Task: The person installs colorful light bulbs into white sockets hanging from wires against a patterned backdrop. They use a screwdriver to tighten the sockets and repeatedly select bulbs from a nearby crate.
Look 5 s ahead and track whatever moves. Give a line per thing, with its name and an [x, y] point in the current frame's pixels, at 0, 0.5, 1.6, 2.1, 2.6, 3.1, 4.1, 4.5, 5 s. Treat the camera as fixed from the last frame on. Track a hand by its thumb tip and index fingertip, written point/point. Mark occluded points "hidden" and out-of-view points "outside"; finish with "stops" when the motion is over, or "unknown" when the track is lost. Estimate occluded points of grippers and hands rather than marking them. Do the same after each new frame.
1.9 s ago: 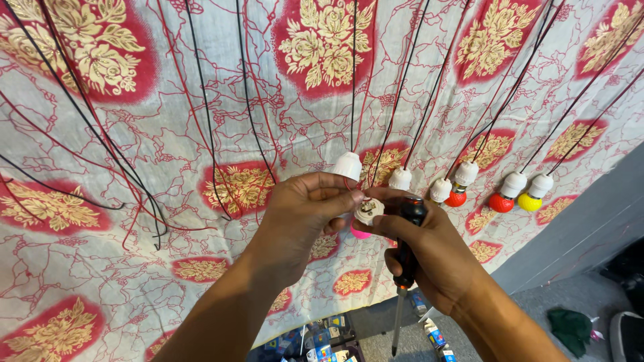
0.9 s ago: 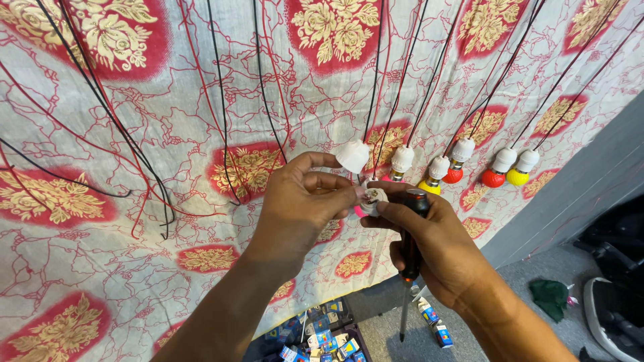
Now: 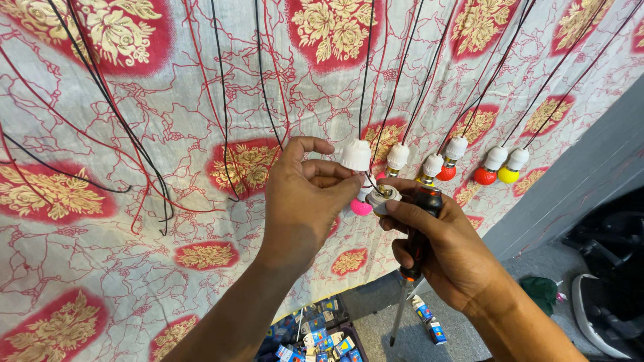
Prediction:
black-handled screwdriver: [415, 256] [413, 257] [414, 250] [415, 251] [417, 251] [435, 242] [465, 221] stops
white socket cap: [356, 156] [359, 158] [356, 169] [359, 168] [362, 163] [379, 162] [399, 164] stops
white socket body with terminals: [384, 199] [381, 200] [377, 199] [378, 199] [382, 198] [402, 195] [429, 180] stops
red and black wire pair: [370, 75] [371, 77] [376, 78] [381, 75] [372, 72] [378, 77] [370, 73] [383, 80] [375, 81]
left hand: [358, 178]/[332, 153] [363, 189]/[329, 140] [357, 194]/[323, 139] [358, 193]/[326, 136] [363, 185]/[333, 142] [388, 182]/[370, 152] [420, 182]/[411, 164] [425, 180]/[413, 165] [418, 176]/[409, 159]
right hand: [393, 205]/[382, 187] [393, 207]/[381, 191] [386, 213]/[376, 182] [384, 212]/[374, 183] [389, 210]/[378, 182] [411, 202]/[401, 181] [441, 184]/[426, 169] [448, 182]/[428, 166] [443, 187]/[427, 169]

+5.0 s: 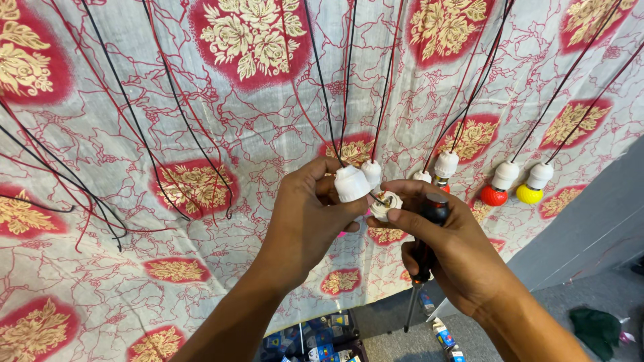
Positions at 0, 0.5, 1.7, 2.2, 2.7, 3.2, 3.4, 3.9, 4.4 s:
white socket cap: [351, 184] [347, 193] [353, 178] [350, 190] [353, 194] [353, 191] [361, 192] [358, 191] [372, 187]
white socket body with terminals: [385, 206] [376, 217] [387, 213] [384, 211] [380, 214] [378, 217] [382, 215] [385, 208] [389, 206]
red and black wire pair: [314, 90] [324, 97] [329, 89] [321, 91] [321, 94] [337, 86] [342, 89] [324, 86] [337, 84]
left hand: [366, 198]/[361, 178] [362, 210]/[357, 189] [362, 193]/[365, 177] [369, 208]/[369, 182] [364, 211]/[366, 184] [362, 203]/[358, 180] [369, 204]/[362, 176] [363, 201]/[363, 210] [371, 204]/[377, 191]
right hand: [393, 213]/[384, 189] [373, 218]/[380, 198] [381, 221]/[387, 207] [379, 218]/[380, 204] [381, 220]/[378, 202] [366, 229]/[373, 209] [369, 225]/[377, 208] [373, 218]/[376, 205] [377, 211]/[379, 202]

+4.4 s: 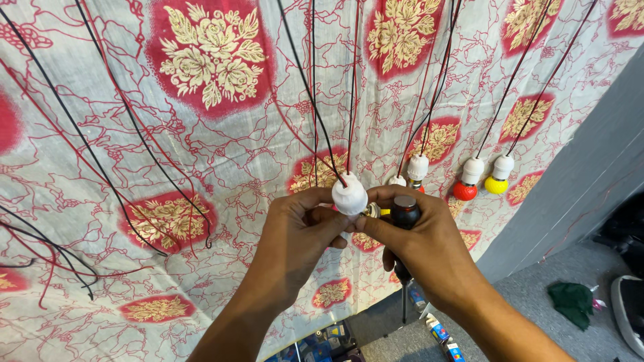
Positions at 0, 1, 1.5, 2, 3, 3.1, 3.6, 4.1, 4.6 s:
black-handled screwdriver: [404, 247] [405, 250] [408, 256] [406, 235] [415, 250] [416, 251] [417, 242] [417, 233] [414, 232]
white socket cap: [349, 195] [336, 193] [343, 186] [341, 197] [350, 177] [349, 179] [351, 181] [350, 177] [350, 171]
white socket body with terminals: [368, 212] [362, 214] [361, 212] [363, 216] [378, 200] stops
red and black wire pair: [302, 96] [274, 92] [294, 91] [321, 93] [312, 89] [317, 89] [322, 90] [319, 88] [340, 79]
left hand: [351, 212]/[355, 198] [341, 210]/[342, 206] [343, 202]/[349, 201] [338, 217]/[351, 216] [362, 204]/[364, 207] [366, 208]/[364, 209] [363, 203]/[367, 211] [362, 200]/[366, 205] [364, 207]/[365, 200]
right hand: [357, 219]/[358, 209] [353, 228]/[351, 212] [361, 226]/[359, 207] [357, 234]/[360, 208] [370, 215]/[379, 192] [368, 214]/[375, 195] [365, 223]/[374, 200] [363, 220]/[374, 192] [361, 219]/[373, 196]

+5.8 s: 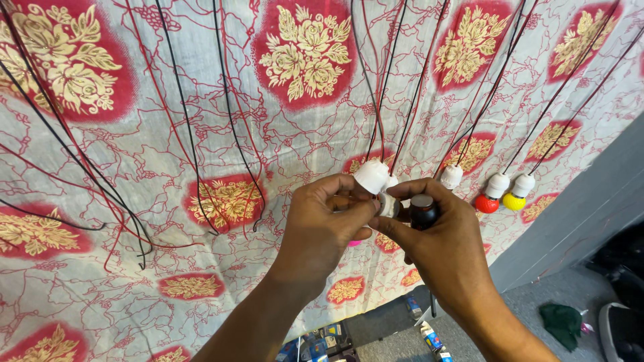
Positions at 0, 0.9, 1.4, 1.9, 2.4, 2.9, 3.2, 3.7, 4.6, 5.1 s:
black-handled screwdriver: [425, 236] [436, 274] [432, 280] [436, 283] [439, 286] [439, 285] [442, 284] [438, 287] [441, 276] [439, 260]
white socket cap: [371, 176] [361, 159] [364, 165] [388, 204] [392, 206] [390, 204] [392, 206] [390, 210] [397, 206] [396, 194]
white socket body with terminals: [388, 206] [394, 222] [397, 220] [402, 224] [408, 219] [409, 216] [410, 217] [407, 220] [412, 216] [411, 203]
red and black wire pair: [373, 85] [372, 87] [365, 93] [362, 105] [349, 105] [345, 99] [348, 98] [349, 103] [361, 105] [351, 97]
left hand: [377, 203]/[377, 200] [378, 218]/[357, 182] [377, 210]/[365, 188] [381, 198]/[382, 184] [390, 213]/[396, 193] [389, 210]/[395, 197] [389, 215]/[397, 199] [380, 201]/[391, 199] [385, 202]/[393, 192] [392, 194]/[397, 187]
right hand: [375, 223]/[389, 199] [383, 232]/[396, 219] [393, 232]/[404, 215] [397, 236]/[407, 217] [409, 221]/[406, 212] [407, 229]/[410, 209] [407, 231]/[413, 211] [403, 231]/[414, 212] [410, 224]/[414, 207] [408, 211]/[412, 198]

